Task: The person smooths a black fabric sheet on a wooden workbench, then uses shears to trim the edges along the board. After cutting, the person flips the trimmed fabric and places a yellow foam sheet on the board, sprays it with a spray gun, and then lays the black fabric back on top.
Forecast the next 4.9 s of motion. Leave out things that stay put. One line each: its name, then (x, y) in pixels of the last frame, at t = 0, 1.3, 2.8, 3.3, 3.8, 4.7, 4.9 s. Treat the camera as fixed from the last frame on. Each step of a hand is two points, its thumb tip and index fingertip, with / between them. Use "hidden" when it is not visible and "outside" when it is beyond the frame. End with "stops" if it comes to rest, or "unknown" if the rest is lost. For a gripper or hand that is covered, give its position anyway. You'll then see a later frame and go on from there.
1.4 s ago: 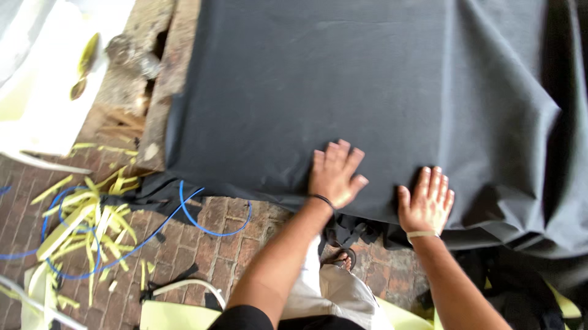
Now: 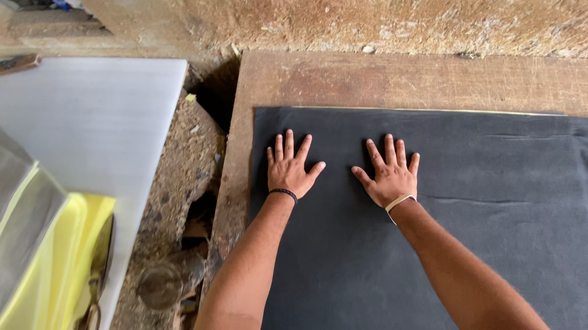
left hand: (323, 163)/(308, 135) (381, 112)/(369, 85) (527, 295)/(515, 257) outside outside (350, 276)/(324, 247) (334, 246)/(307, 218)
right hand: (353, 168)/(370, 139) (544, 107)/(582, 88) outside outside outside (387, 293)/(390, 250) (359, 236)/(366, 200)

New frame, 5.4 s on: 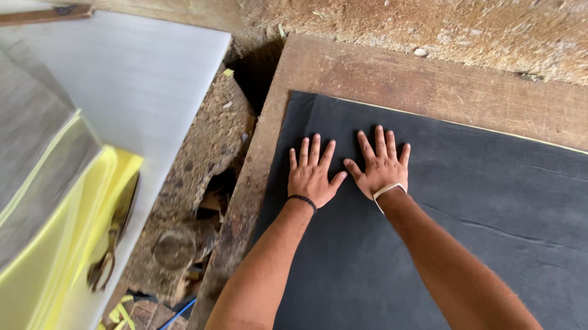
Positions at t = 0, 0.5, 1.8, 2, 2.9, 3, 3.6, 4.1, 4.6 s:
large metal shears: (113, 237) (113, 237) (113, 237) (113, 237) (113, 237) (113, 237) (113, 237) (122, 264) (144, 282)
left hand: (343, 173)/(330, 139) (344, 130)/(336, 99) outside outside outside outside outside (134, 306)/(116, 283) (153, 309)/(152, 300)
right hand: (345, 160)/(360, 130) (354, 129)/(364, 103) outside outside outside outside outside outside outside

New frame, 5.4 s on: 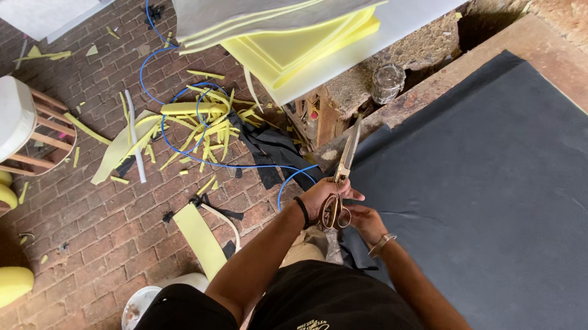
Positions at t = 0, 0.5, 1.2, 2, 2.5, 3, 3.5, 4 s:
large metal shears: (342, 174) (368, 191) (342, 205) (307, 208) (311, 196) (321, 204) (323, 202) (332, 175)
large black fabric sheet: (492, 206) (492, 206) (492, 206) (476, 257) (470, 236) (461, 234) (467, 228) (478, 224)
left hand: (346, 178)/(344, 192) (374, 198)/(373, 212) (326, 179)/(326, 165) (333, 172)/(336, 160) (331, 175)/(335, 163) (339, 172)/(332, 171) (342, 171)/(334, 167) (342, 168)/(332, 164)
right hand: (343, 211)/(339, 208) (368, 216)/(356, 216) (324, 224)/(321, 234) (300, 219)/(289, 234) (294, 209)/(287, 219) (301, 227)/(306, 248) (306, 224)/(307, 244) (318, 189)/(311, 198)

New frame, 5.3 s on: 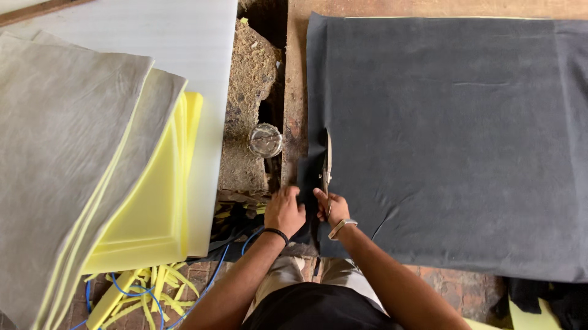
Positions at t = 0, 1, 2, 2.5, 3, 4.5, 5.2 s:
large metal shears: (327, 176) (325, 127) (316, 32) (322, 70) (361, 159) outside (577, 256)
large black fabric sheet: (464, 142) (492, 127) stops
narrow black fabric strip: hidden hidden (307, 100) (319, 116) (325, 125) (509, 280) (525, 272)
left hand: (303, 207)/(297, 192) (315, 172)/(312, 158) (307, 164)/(306, 165) (314, 168)/(315, 165) (328, 182)/(329, 181) (496, 254)/(491, 260) (528, 248)/(531, 247)
right hand: (316, 188)/(321, 202) (319, 139)/(323, 154) (309, 40)/(316, 56) (319, 87)/(328, 102) (351, 182)/(356, 193) (564, 324)/(559, 328) (559, 283)/(555, 285)

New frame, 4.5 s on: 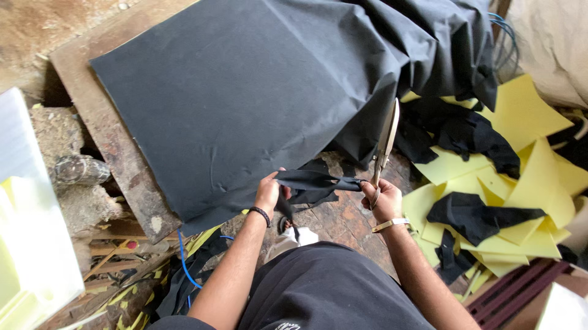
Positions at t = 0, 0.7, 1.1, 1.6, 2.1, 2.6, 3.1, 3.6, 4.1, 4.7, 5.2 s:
large metal shears: (381, 158) (331, 131) (318, 134) (306, 148) (303, 145) (301, 155) (311, 141) (304, 141) (301, 145) (304, 147) (328, 130)
narrow black fabric strip: (308, 182) (306, 168) (329, 174) (326, 180) (333, 187) (321, 193) (328, 183) (315, 178) (302, 202) hidden hidden
left hand: (283, 171)/(291, 177) (287, 152)/(293, 149) (321, 175)/(320, 167) (309, 173)/(304, 168) (325, 183)/(334, 185) (315, 177)/(316, 176) (327, 177)/(321, 176) (295, 169)/(297, 160) (273, 192)/(278, 187) (258, 249)/(239, 249) (262, 208)/(252, 204)
right hand: (362, 183)/(364, 188) (335, 158)/(338, 161) (331, 156)/(333, 158) (328, 168)/(329, 169) (320, 167)/(321, 168) (319, 176)/(322, 179) (324, 161)/(325, 168) (315, 163)/(317, 167) (313, 169)/(319, 170) (312, 169)/(320, 172) (330, 153)/(334, 158)

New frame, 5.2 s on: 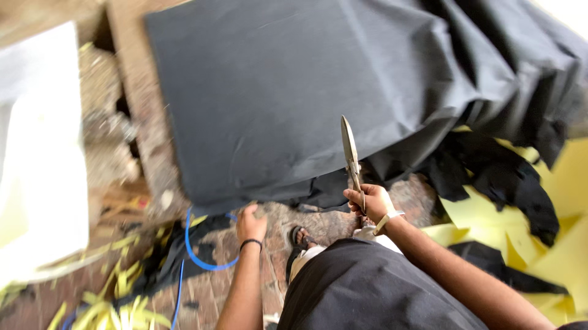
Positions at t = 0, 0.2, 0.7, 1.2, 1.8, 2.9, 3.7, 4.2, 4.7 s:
large metal shears: (353, 167) (384, 172) (406, 170) (405, 168) (395, 171) (391, 136) (370, 62) (356, 37) (342, 4)
left hand: (263, 215)/(255, 206) (293, 186)/(290, 175) (364, 156)/(370, 131) (364, 169)/(369, 133) (366, 172)/(370, 134) (368, 164)/(370, 132) (335, 67)/(331, 48) (336, 74)/(316, 36) (337, 71)/(315, 36)
right hand: (347, 191)/(350, 197) (377, 190)/(378, 201) (408, 182)/(406, 199) (416, 178)/(416, 197) (393, 188)/(397, 201) (387, 152)/(392, 162) (366, 75)/(374, 86) (351, 50)/(362, 60) (337, 16)/(347, 28)

